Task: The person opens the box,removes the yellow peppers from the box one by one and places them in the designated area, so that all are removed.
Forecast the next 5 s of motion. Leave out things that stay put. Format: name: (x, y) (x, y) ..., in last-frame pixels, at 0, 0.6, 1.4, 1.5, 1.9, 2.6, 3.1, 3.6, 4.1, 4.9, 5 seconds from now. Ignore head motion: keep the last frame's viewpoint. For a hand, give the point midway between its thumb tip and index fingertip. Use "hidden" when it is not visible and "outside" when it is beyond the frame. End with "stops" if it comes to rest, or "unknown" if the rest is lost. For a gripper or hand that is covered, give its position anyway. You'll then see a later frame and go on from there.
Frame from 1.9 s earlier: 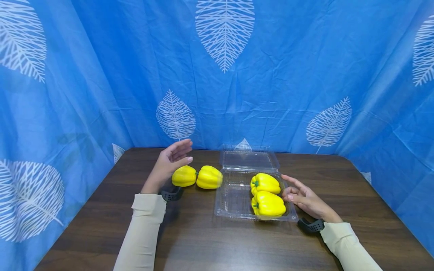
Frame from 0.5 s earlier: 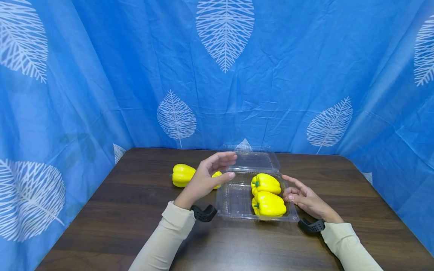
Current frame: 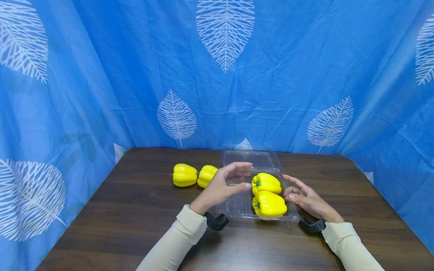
yellow bell pepper: (270, 204) (270, 204) (270, 204) (270, 204) (270, 204) (270, 203) (272, 202) (273, 201) (273, 201) (271, 195) (270, 193)
left hand: (252, 176) (262, 187) (267, 197) (267, 198) (266, 202) (267, 201) (267, 196) (265, 193) (265, 192) (265, 189) (262, 187)

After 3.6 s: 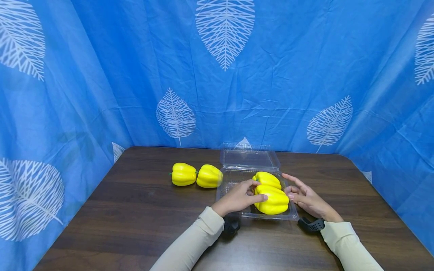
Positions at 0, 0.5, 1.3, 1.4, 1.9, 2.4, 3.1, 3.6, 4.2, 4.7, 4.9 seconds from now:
yellow bell pepper: (272, 200) (272, 200) (271, 195) (269, 193) (256, 190) (240, 187) (222, 188) (211, 186) (202, 191) (200, 196) (201, 198)
left hand: (265, 192) (265, 192) (264, 188) (262, 186) (249, 183) (233, 181) (214, 182) (203, 181) (195, 186) (194, 191) (195, 193)

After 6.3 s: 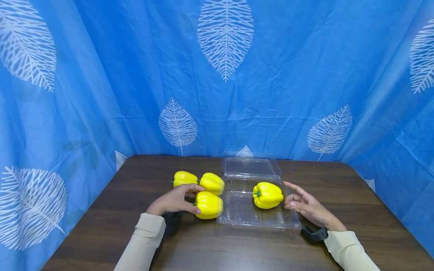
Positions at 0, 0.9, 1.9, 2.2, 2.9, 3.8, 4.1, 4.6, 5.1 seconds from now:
left hand: (203, 202) (203, 195) (211, 191) (216, 185) (233, 174) (247, 168) (255, 170) (266, 175) (268, 179)

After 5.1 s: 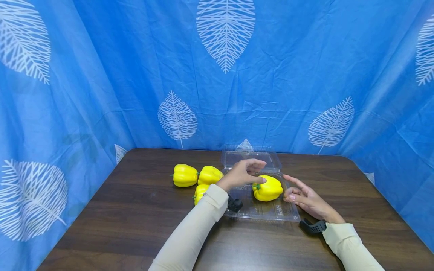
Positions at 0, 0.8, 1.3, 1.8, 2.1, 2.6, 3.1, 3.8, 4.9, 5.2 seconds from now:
yellow bell pepper: (267, 188) (267, 188) (267, 188) (269, 186) (270, 182) (265, 176) (260, 174) (241, 176) (214, 177) (206, 179)
left hand: (268, 173) (269, 183) (270, 186) (271, 184) (271, 180) (267, 172) (260, 170) (239, 171) (210, 173) (201, 174)

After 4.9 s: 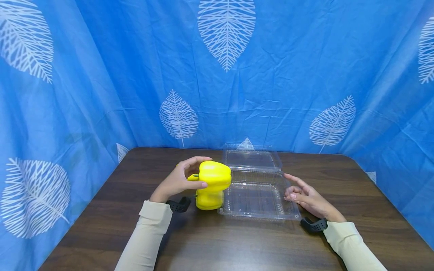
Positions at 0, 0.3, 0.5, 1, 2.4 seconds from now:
yellow bell pepper: (215, 176) (207, 178) (200, 179) (186, 180) (179, 193)
left hand: (211, 172) (202, 173) (195, 174) (182, 176) (176, 190)

